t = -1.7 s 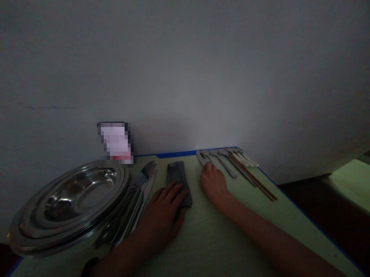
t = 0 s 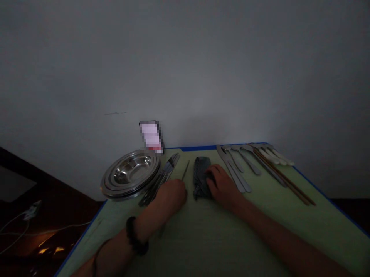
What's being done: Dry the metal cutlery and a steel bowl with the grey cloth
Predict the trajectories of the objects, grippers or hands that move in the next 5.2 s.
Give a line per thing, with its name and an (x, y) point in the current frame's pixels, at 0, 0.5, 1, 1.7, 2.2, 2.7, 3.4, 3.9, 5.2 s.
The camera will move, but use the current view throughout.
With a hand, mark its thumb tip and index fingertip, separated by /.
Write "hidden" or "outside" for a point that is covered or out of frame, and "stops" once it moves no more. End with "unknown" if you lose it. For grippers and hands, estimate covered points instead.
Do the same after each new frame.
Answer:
grey cloth: (202, 178) (197, 183) (197, 161) (184, 163) (196, 164) (200, 164) (201, 163) (210, 171) hidden
steel table knife: (179, 187) (177, 187) (176, 184) (179, 196) (190, 192) (186, 182) (188, 180) (188, 181) (196, 185)
left hand: (180, 190)/(180, 194) (182, 177)/(185, 183) (179, 174)/(181, 178) (188, 183)/(191, 185) (193, 188)/(198, 193) (190, 181)/(188, 184) (191, 183)/(188, 187) (190, 186)/(187, 189) (195, 192)/(199, 197)
right hand: (209, 178)/(204, 174) (201, 177)/(204, 160) (209, 157)/(214, 155) (196, 170)/(198, 173) (205, 162)/(202, 162) (212, 161)/(207, 161) (209, 160)/(204, 160) (212, 160)/(204, 163) unknown

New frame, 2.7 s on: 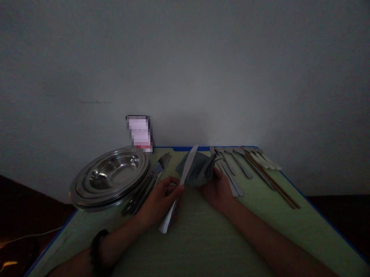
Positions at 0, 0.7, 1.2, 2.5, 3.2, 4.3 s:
grey cloth: (198, 168) (198, 167) (210, 178) hidden (196, 163) (189, 167)
steel table knife: (180, 187) (183, 185) (182, 186) (191, 190) (184, 176) (187, 176)
left hand: (185, 186)/(182, 189) (186, 188)/(181, 193) (185, 192)/(180, 195) (190, 198)/(193, 204) (182, 185)/(187, 187) (182, 186)/(187, 187)

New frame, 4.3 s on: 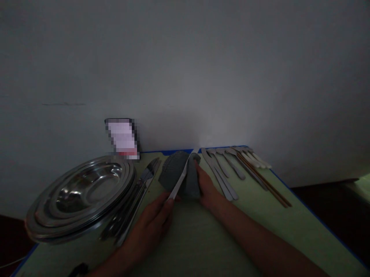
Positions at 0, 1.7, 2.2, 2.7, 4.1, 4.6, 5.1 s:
grey cloth: (180, 174) hidden (188, 172) hidden (178, 185) (173, 187) (172, 183)
steel table knife: (179, 185) (181, 191) (180, 193) (189, 197) (179, 194) (179, 188) (177, 187)
left hand: (173, 198)/(179, 197) (178, 202)/(183, 205) (177, 206)/(182, 205) (178, 228)/(182, 221) (177, 209)/(176, 230) (178, 203)/(172, 221) (172, 197)/(172, 218)

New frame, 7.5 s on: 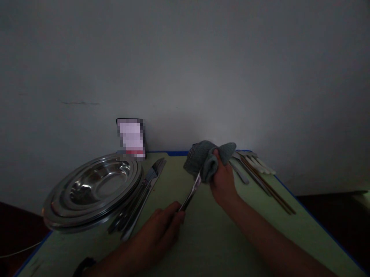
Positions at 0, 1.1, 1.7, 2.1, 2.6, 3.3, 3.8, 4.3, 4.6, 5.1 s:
grey cloth: (207, 159) (215, 159) (198, 171) (220, 157) (185, 187) (214, 162) (187, 185) (205, 156) (202, 156) (182, 181)
steel table knife: (195, 187) (201, 184) (190, 190) (203, 185) (186, 194) (198, 189) (188, 191) (192, 185) (189, 184) (185, 187)
left hand: (185, 214)/(183, 224) (186, 207)/(190, 211) (184, 209)/(186, 214) (183, 217)/(184, 222) (180, 208)/(182, 220) (183, 217)/(182, 225) (181, 210)/(182, 222) (180, 203)/(181, 228) (180, 203)/(179, 228) (181, 205)/(178, 224)
right hand: (214, 151)/(206, 160) (224, 145)/(214, 147) (208, 156)/(198, 161) (229, 143)/(219, 147) (193, 169)/(184, 177) (226, 147)/(214, 151) (194, 169)/(188, 178) (220, 144)/(207, 147) (211, 149)/(205, 149) (192, 169)/(186, 184)

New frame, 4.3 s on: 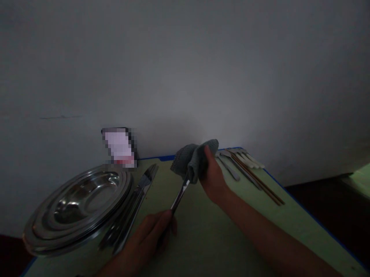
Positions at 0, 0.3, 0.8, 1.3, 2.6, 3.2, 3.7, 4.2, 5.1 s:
grey cloth: (193, 160) (191, 160) (172, 187) (196, 161) (169, 198) (173, 179) (166, 156) (168, 150) (197, 132)
steel table knife: (183, 189) (181, 189) (177, 193) (188, 190) (175, 199) (173, 192) (166, 182) (169, 170) (174, 150)
left hand: (171, 210)/(175, 235) (171, 210)/(173, 235) (173, 212)/(172, 232) (178, 220)/(170, 247) (177, 221)/(173, 242) (170, 212)/(171, 229) (155, 207)/(168, 223) unknown
right hand: (206, 147)/(194, 150) (199, 152)/(193, 152) (181, 174)/(178, 189) (206, 149)/(199, 164) (172, 187)/(172, 200) (176, 166)/(174, 172) (164, 142)/(165, 150) (169, 138)/(167, 145) (203, 120)/(198, 124)

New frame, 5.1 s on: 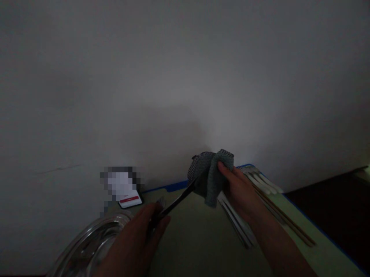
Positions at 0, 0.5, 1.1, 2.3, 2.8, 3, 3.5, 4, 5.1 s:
grey cloth: (210, 175) (209, 179) (205, 173) (214, 170) (191, 184) (214, 172) (211, 174) (201, 184) (210, 173)
steel table knife: (186, 192) (196, 210) (188, 198) (219, 221) (198, 215) (212, 211) (209, 212) (202, 218) (198, 206)
left hand: (169, 221)/(167, 217) (186, 232)/(186, 239) (175, 220)/(176, 228) outside/(221, 260) (202, 275)/(208, 267) outside outside (187, 276)/(191, 276) (185, 243)/(192, 220)
right hand: (217, 162)/(210, 162) (220, 163)/(210, 161) (216, 167)/(209, 158) (225, 161)/(217, 160) (208, 170)/(198, 169) (230, 160)/(215, 155) (235, 163)/(217, 159) (223, 167)/(207, 165) (232, 161)/(215, 163)

